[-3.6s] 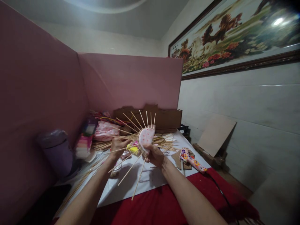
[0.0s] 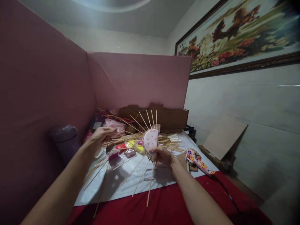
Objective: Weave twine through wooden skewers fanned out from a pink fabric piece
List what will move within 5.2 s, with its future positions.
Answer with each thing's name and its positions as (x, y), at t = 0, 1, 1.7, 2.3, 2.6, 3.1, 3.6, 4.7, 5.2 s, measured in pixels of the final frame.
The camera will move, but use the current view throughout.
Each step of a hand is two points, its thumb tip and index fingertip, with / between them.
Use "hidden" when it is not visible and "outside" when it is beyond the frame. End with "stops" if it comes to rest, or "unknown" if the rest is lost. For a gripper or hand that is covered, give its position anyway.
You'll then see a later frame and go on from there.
pink fabric semicircle with fanned wooden skewers: (150, 141) (150, 142) (153, 138) (168, 131) (173, 131) (188, 133) (188, 135) (146, 145) (145, 148)
jute twine: (108, 149) (132, 142) (141, 149) (142, 141) (141, 142) (136, 141) (132, 140) (131, 164) (130, 169)
left hand: (118, 130)/(114, 133) (135, 138)/(132, 142) (141, 146)/(138, 151) (130, 148)/(130, 148) (127, 144)/(127, 143) (115, 138)/(113, 142) (107, 137)/(105, 134) (138, 144)/(136, 145) (137, 144)/(138, 142)
right hand: (150, 151)/(148, 150) (151, 155)/(147, 156) (149, 147)/(147, 144) (163, 135)/(164, 134) (167, 134)/(168, 134) (179, 131)/(180, 133) (182, 131)/(182, 133) (145, 154)/(140, 153) (143, 160)/(138, 158)

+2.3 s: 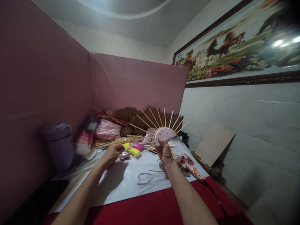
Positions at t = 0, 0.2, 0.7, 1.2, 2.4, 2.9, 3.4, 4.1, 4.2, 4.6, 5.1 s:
pink fabric semicircle with fanned wooden skewers: (165, 136) (169, 136) (183, 139) (183, 140) (142, 148) (141, 151) (144, 153) (152, 152) (152, 152) (151, 154) (150, 157)
jute twine: (138, 144) (137, 145) (132, 143) (128, 142) (127, 166) (126, 172) (127, 173) (105, 154) (104, 155) (99, 163) (101, 166)
left hand: (126, 150)/(125, 150) (123, 146)/(123, 146) (111, 139)/(109, 143) (103, 138)/(101, 134) (135, 146)/(133, 148) (134, 146)/(135, 145) (137, 148)/(138, 148) (120, 135)/(119, 135) (118, 132)/(118, 132) (120, 125)/(119, 124) (132, 134)/(129, 136)
right hand: (159, 138)/(160, 138) (163, 138)/(164, 138) (174, 136)/(176, 138) (177, 136)/(177, 138) (141, 157)/(136, 155) (138, 163)/(134, 161) (142, 149)/(140, 148) (148, 151)/(147, 151) (149, 150)/(147, 151) (148, 155)/(147, 152) (147, 158)/(144, 153)

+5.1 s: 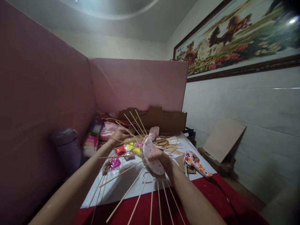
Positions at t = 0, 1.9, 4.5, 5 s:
pink fabric semicircle with fanned wooden skewers: (152, 156) (148, 163) (152, 136) (146, 140)
jute twine: (106, 167) (120, 156) (120, 159) (123, 158)
left hand: (134, 135)/(131, 136) (128, 130)/(124, 132) (146, 162)/(145, 168) (147, 154)/(150, 157)
right hand: (149, 158)/(146, 153) (144, 166)/(144, 162) (153, 136)/(152, 141) (148, 140)/(148, 147)

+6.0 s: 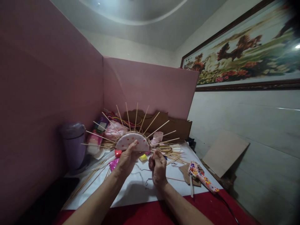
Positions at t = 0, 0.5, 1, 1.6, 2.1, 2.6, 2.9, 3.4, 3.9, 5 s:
jute twine: (147, 181) (148, 181) (145, 175) (145, 174) (144, 176) (143, 175) (142, 175) (142, 176) (150, 180) (151, 169)
left hand: (138, 142)/(139, 140) (135, 140)/(139, 140) (138, 144)/(139, 143) (142, 145)/(144, 145) (144, 148)/(144, 148) (143, 146)/(143, 146) (141, 145)/(142, 145) (139, 144)/(138, 144) (141, 146)/(141, 146) (140, 147)/(140, 146)
right hand: (155, 151)/(154, 161) (156, 149)/(156, 162) (154, 151)/(150, 159) (146, 163)/(143, 174) (146, 170)/(152, 184) (146, 168)/(153, 180) (145, 168)/(148, 181) (146, 168)/(145, 176) (149, 159)/(148, 164) (179, 155)/(180, 160)

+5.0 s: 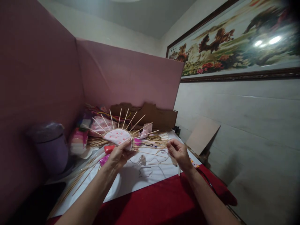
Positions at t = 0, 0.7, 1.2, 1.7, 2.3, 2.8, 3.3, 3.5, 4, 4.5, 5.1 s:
pink fabric semicircle with fanned wooden skewers: (119, 137) (130, 140) (128, 139) (123, 136) (130, 138) (133, 140) (128, 142) (128, 141) (127, 141) (126, 141) (130, 142)
jute twine: (142, 161) (147, 160) (150, 159) (145, 162) (153, 162) (151, 162) (151, 162) (152, 162) (153, 162) (161, 156) (170, 156)
left hand: (131, 141)/(130, 140) (139, 144)/(143, 145) (136, 144)/(138, 145) (133, 142)/(135, 143) (137, 145)/(139, 145) (139, 148)/(142, 147) (139, 150)/(140, 147) (139, 148)/(140, 145) (137, 148)/(139, 146) (136, 147)/(136, 144) (136, 150)/(138, 145)

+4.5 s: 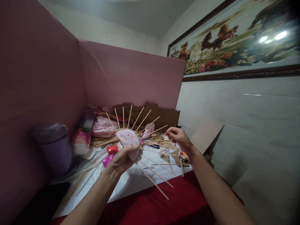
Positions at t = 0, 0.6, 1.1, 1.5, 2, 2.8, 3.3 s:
pink fabric semicircle with fanned wooden skewers: (129, 141) (133, 143) (135, 144) (129, 143) (128, 144) (130, 145) (132, 147)
jute twine: (165, 156) (173, 156) (156, 159) (149, 170) (173, 155) (171, 154) (172, 157)
left hand: (139, 147)/(139, 145) (139, 150)/(141, 146) (138, 146)/(141, 145) (132, 142)/(136, 141) (131, 141)/(134, 138) (134, 144)/(136, 141) (136, 146)/(139, 142)
right hand: (166, 132)/(168, 135) (163, 128)/(166, 132) (144, 139)/(146, 142) (141, 142)/(142, 146) (140, 146)/(138, 143) (141, 145)/(144, 144) (142, 143)/(144, 144)

